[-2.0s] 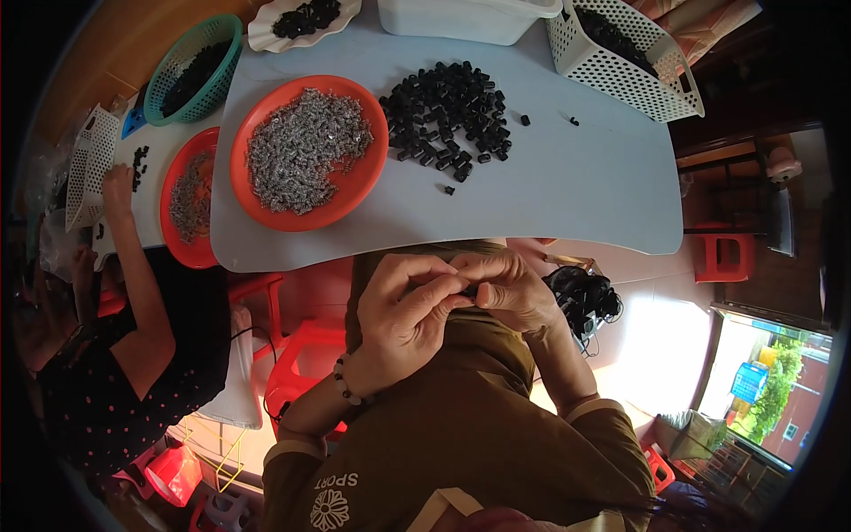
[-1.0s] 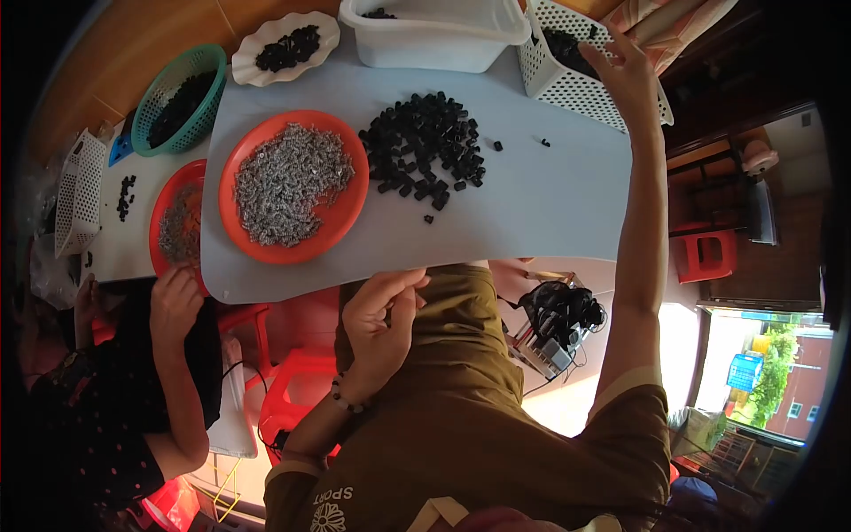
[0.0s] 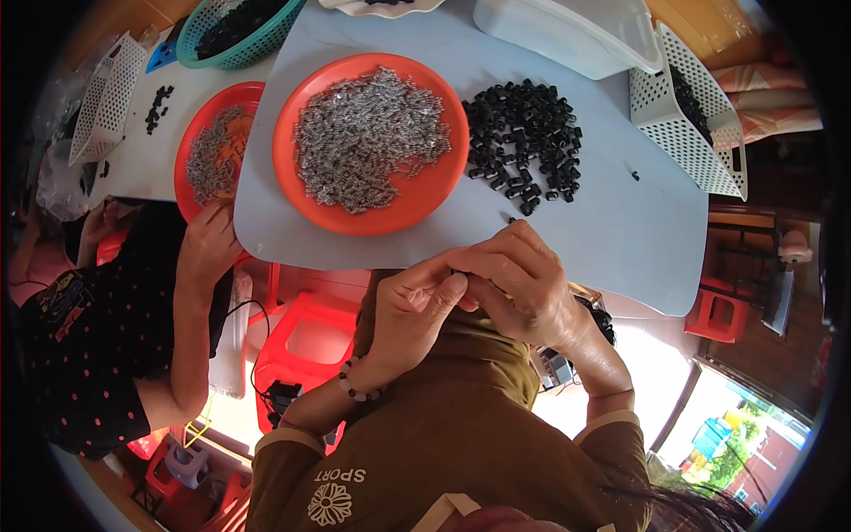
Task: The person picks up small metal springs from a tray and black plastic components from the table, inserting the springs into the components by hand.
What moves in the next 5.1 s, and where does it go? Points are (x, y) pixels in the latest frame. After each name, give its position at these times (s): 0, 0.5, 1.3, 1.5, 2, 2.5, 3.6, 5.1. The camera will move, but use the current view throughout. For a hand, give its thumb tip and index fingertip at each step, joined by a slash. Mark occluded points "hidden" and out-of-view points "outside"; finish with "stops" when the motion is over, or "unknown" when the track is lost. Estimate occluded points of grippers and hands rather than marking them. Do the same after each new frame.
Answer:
small black plastic component: (459, 274) (437, 271) (403, 266) (394, 264) (344, 151) hidden hidden (481, 302)
small metal spring: hidden hidden hidden hidden (385, 136) (387, 139) (395, 138) (491, 297)
left hand: (462, 282)/(473, 251) (413, 276)/(431, 256) unknown
right hand: (480, 283)/(463, 259) (427, 177)/(415, 173) (420, 170)/(417, 165) (414, 159)/(415, 151) (397, 116)/(387, 122) (396, 125)/(390, 135) (416, 146)/(405, 129) (497, 289)/(508, 290)

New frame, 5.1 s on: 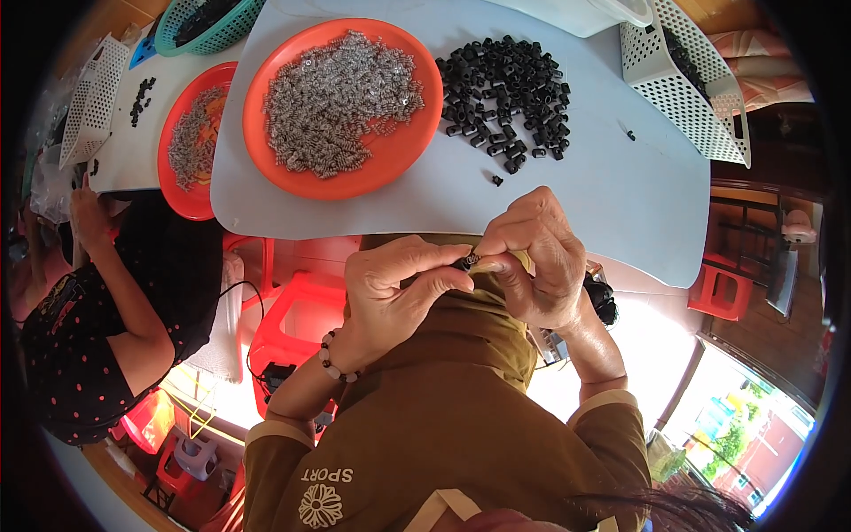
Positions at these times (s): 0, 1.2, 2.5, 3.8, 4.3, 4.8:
small black plastic component: (461, 265) (463, 258) (469, 299) (468, 308) (478, 282) (491, 263)
small black plastic cap: (496, 180) (496, 179) (483, 302) hidden (500, 284) (505, 263)
left hand: (459, 274)/(461, 251) (465, 267)/(468, 244) (473, 309)/(470, 287) (462, 310)/(474, 297) (479, 291)/(484, 272) (492, 276)/(499, 249)
right hand: (479, 250)/(491, 250) (512, 197)/(510, 184) (483, 302)/(487, 296) (474, 309)/(482, 312) (509, 283)/(508, 277) (509, 275)/(511, 254)

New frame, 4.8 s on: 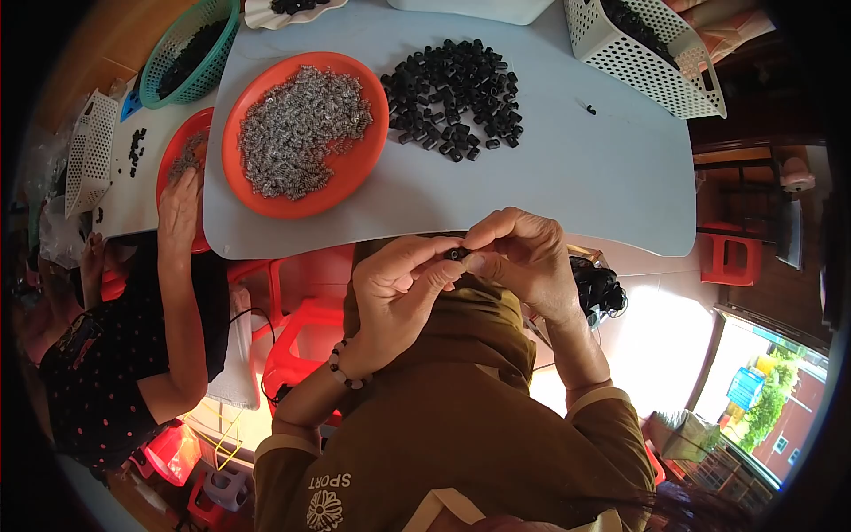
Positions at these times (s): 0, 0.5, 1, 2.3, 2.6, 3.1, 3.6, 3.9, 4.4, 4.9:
small black plastic component: (452, 254) (449, 255) (448, 269) (441, 296) (443, 288) (445, 302) (442, 296) (437, 284) (429, 264) (421, 245)
small black plastic cap: (463, 251) (466, 253) (465, 271) (446, 297) (450, 289) (453, 301) (447, 297) (472, 254) (509, 187) (538, 132)
left hand: (454, 266)/(458, 240) (446, 263)/(449, 241) (446, 275)/(449, 253) (416, 301)/(434, 285) (416, 289)/(432, 273) (427, 302)/(437, 288) (418, 300)/(432, 288) (430, 261)/(428, 244) (407, 248)/(418, 236) (414, 246)/(424, 236)
right hand: (470, 263)/(470, 242) (472, 252)/(467, 236) (470, 269)/(468, 259) (451, 305)/(455, 293) (448, 300)/(454, 283) (454, 312)/(469, 294) (449, 302)/(458, 299) (465, 236)/(471, 232) (548, 135)/(550, 125) (474, 102)/(480, 92)

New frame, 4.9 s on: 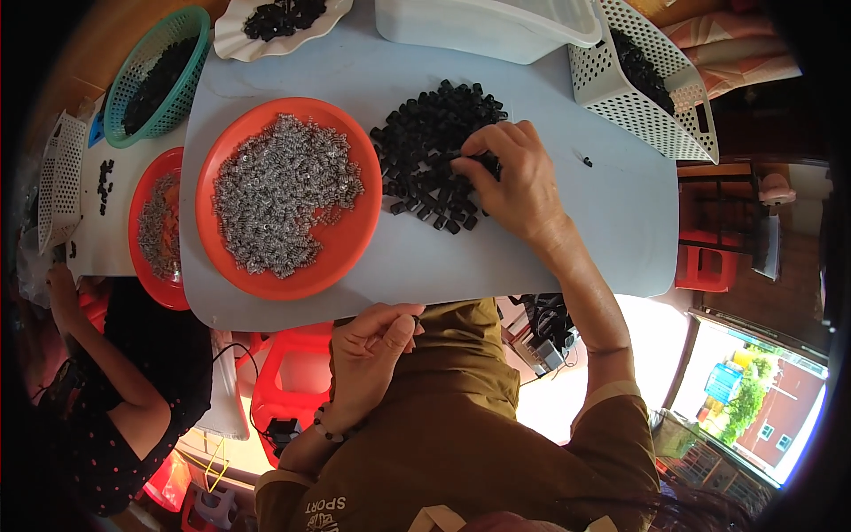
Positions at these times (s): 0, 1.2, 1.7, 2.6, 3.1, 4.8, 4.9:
small black plastic component: (416, 319) (426, 308) (454, 345) (453, 351) hidden (450, 354) (450, 353)
small black plastic cap: hidden (478, 226) (470, 339) (466, 352) (462, 369) (454, 354) (454, 352)
left hand: (409, 322)/(418, 308) (420, 314)/(427, 292) (450, 353)/(450, 335) (448, 356)/(450, 343) (439, 365)/(454, 368) (439, 359)/(453, 347) (436, 356)/(451, 344)
right hand: (470, 159)/(478, 149) (491, 222)/(480, 221) (481, 336)/(471, 328) (475, 347)/(470, 345) (465, 373)/(476, 366) (464, 353)/(435, 343) (461, 352)/(434, 339)

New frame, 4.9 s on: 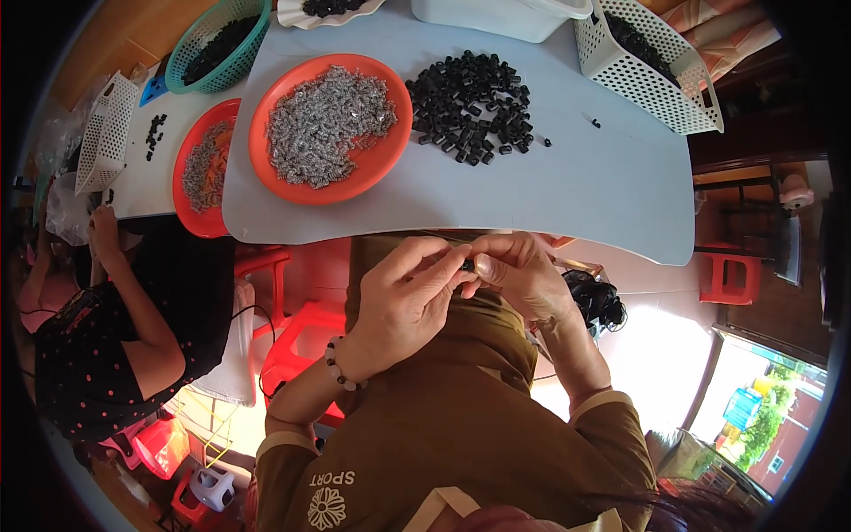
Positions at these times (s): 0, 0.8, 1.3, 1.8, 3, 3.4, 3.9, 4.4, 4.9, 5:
small black plastic component: (467, 265) (451, 251) (454, 257) (453, 262) (454, 271) (457, 274) (462, 285) hidden hidden hidden
small black plastic cap: (471, 265) (455, 249) (458, 253) (471, 263) (467, 270) (465, 274) (465, 282) (463, 285) hidden hidden
left hand: (453, 271)/(467, 248) (436, 260)/(450, 230) (452, 266)/(454, 242) (450, 268)/(451, 251) (450, 276)/(453, 258) (448, 276)/(453, 263) (447, 284)/(454, 272) (441, 288)/(455, 275) stops
right hand: (478, 262)/(452, 256) (464, 257)/(465, 242) (467, 255)/(467, 242) (481, 261)/(474, 253) (472, 267)/(470, 262) (467, 275)/(470, 268) (468, 287)/(476, 280) (466, 289)/(474, 280) (473, 282)/(437, 271) (474, 280)/(440, 270)

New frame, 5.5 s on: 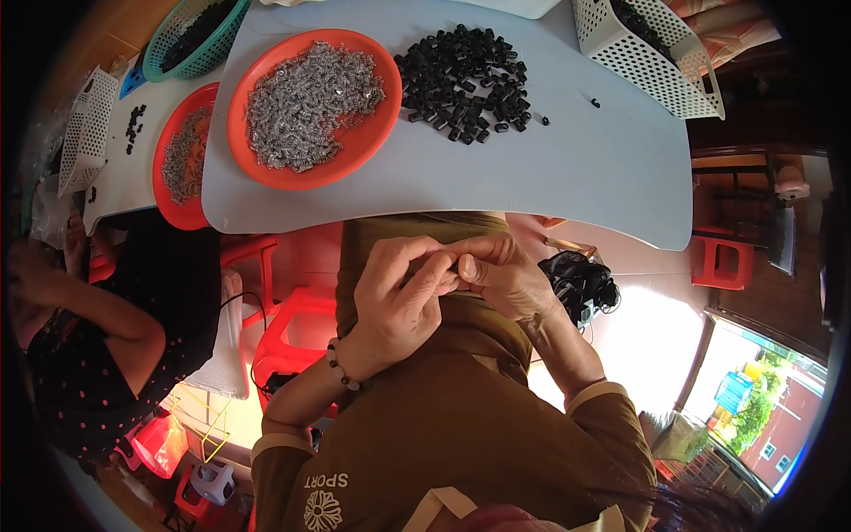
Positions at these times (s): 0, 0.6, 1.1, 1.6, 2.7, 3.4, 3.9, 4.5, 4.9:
small black plastic component: hidden (445, 247) (454, 239) (455, 252) (465, 280) hidden hidden (460, 213) (428, 213)
small black plastic cap: hidden (451, 244) (461, 238) (471, 253) (469, 276) hidden hidden hidden (539, 140)
left hand: (429, 268)/(447, 251) (443, 251)/(446, 235) (453, 247)/(456, 231) (449, 261)/(457, 243) (440, 282)/(459, 265) (436, 270)/(451, 257) (425, 254)/(446, 244) (459, 219)/(456, 206) (437, 224)/(433, 215)
right hand: (464, 258)/(431, 254) (457, 244)/(459, 235) (470, 242)/(471, 232) (481, 255)/(481, 241) (473, 286)/(482, 278) (463, 274)/(430, 250) (452, 257)/(430, 242) (497, 195)/(493, 185) (546, 148)/(546, 129)

